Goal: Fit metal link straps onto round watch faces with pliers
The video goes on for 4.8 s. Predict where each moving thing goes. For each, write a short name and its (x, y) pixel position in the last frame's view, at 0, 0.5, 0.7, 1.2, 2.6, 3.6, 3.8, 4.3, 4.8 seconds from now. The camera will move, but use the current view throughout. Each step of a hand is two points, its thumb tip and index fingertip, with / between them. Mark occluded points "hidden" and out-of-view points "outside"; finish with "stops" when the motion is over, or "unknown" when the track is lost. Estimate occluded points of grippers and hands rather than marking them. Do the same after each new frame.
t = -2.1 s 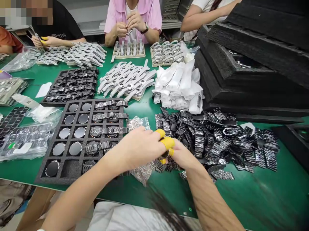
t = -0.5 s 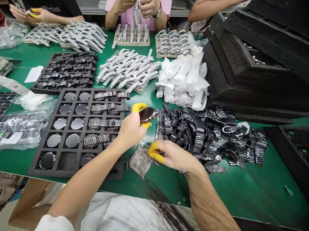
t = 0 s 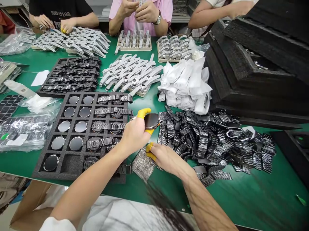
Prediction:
round watch with black link strap: (152, 121) (143, 116) (142, 114) (158, 133) (157, 133) (158, 135) (158, 135) (160, 131) (161, 134)
left hand: (148, 127)/(148, 111) (152, 118)/(150, 116) (156, 115)/(151, 116) (156, 138)/(166, 126) (161, 140)/(165, 127) (147, 135)/(168, 128) (146, 135)/(167, 128) (162, 140)/(175, 129) (166, 135)/(172, 131)

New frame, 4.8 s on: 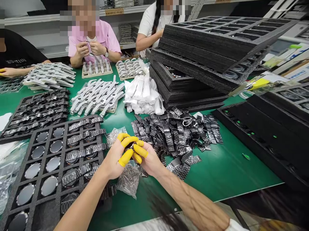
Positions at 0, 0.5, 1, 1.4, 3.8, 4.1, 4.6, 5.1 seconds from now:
round watch with black link strap: (129, 146) (125, 143) (129, 138) (84, 144) (47, 213) stops
black metal link strap: hidden hidden hidden hidden (148, 213) (141, 209) (131, 204) (122, 202)
left hand: (131, 147)/(137, 141) (129, 145)/(128, 139) (125, 142)/(123, 122) (90, 142)/(79, 124) (149, 224)/outside (143, 226)/(151, 210) (131, 205)/(135, 196) (118, 200)/(119, 185)
right hand: (134, 145)/(134, 151) (124, 153)/(124, 143) (137, 148)/(134, 145) (160, 126)/(165, 122) (134, 169)/(132, 169) (133, 166)/(133, 171) (133, 167)/(138, 170) (127, 194)/(135, 193)

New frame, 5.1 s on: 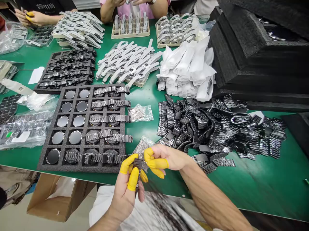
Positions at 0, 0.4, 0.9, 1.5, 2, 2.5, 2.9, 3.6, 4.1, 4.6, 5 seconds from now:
round black watch face: (53, 157) (53, 157) (53, 157) (51, 159) (94, 133) (147, 132) (146, 133) (146, 133) (147, 133) (112, 114) (140, 132)
black metal link strap: (139, 171) (136, 177) (145, 185) (171, 151) (152, 155) (154, 157) (153, 157) (153, 158) (153, 158) (134, 135) (151, 127)
left hand: (136, 168)/(135, 155) (133, 167)/(138, 160) (110, 183)/(113, 162) (52, 160)/(55, 154) (103, 132)/(99, 129) (134, 137)/(158, 126) (136, 137)/(156, 126) (148, 144)/(161, 134) (148, 145)/(161, 133) (122, 116)/(112, 112) (148, 135)/(144, 124)
right hand: (146, 166)/(153, 168) (138, 156)/(143, 162) (163, 175)/(159, 178) (172, 145)/(170, 153) (147, 146)/(146, 152) (147, 138)/(144, 145) (151, 133)/(147, 142) (150, 136)/(145, 141) (152, 137)/(146, 141) (141, 145)/(138, 147) (166, 125)/(157, 121)

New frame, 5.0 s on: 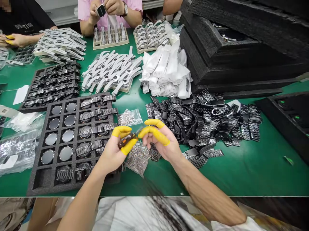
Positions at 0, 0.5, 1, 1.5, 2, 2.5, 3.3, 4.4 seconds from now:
round black watch face: (126, 141) (118, 141) (132, 145) (133, 146) (133, 146) (130, 151) (128, 143) (131, 142)
black metal link strap: (138, 133) (125, 131) (137, 134) (140, 135) (140, 136) (141, 143) (139, 148) (140, 150)
left hand: (135, 141)/(131, 131) (132, 142)/(128, 128) (131, 150)/(136, 129) (131, 150)/(138, 130) (133, 150)/(140, 130) (141, 154)/(146, 139) (122, 144)/(137, 130) (135, 151)/(143, 134)
right hand: (150, 130)/(143, 126) (144, 140)/(143, 143) (141, 138)/(145, 139) (142, 142)/(150, 141) (143, 143)/(150, 143) (144, 145)/(145, 135) (145, 148)/(140, 151) (137, 143)/(136, 147)

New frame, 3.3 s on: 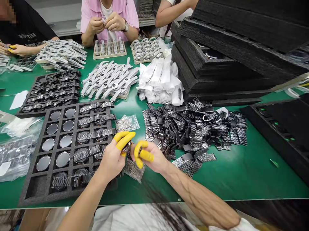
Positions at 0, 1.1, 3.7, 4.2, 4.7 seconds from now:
round black watch face: (126, 147) (129, 146) (31, 191) (32, 195) (37, 187)
black metal link strap: (137, 152) (138, 153) (44, 189) (44, 189) (41, 187)
left hand: (120, 149)/(135, 134) (132, 155)/(140, 139) (38, 182)/(36, 169) (33, 193)/(37, 182) (158, 221)/(154, 192)
right hand: (142, 152)/(137, 156) (135, 147)/(134, 152) unknown

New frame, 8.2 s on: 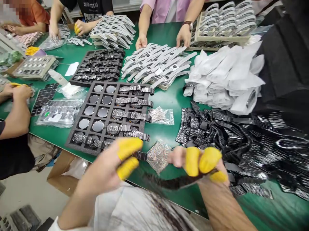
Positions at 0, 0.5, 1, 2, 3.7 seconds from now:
round black watch face: (98, 126) (97, 127) (157, 130) (164, 137) (168, 144)
black metal link strap: hidden (207, 156) (173, 152) (172, 152) (182, 150)
left hand: (131, 160)/(140, 144) (97, 127)/(98, 127) (155, 134)/(161, 127) (154, 141)/(176, 131) (167, 146)/(168, 138)

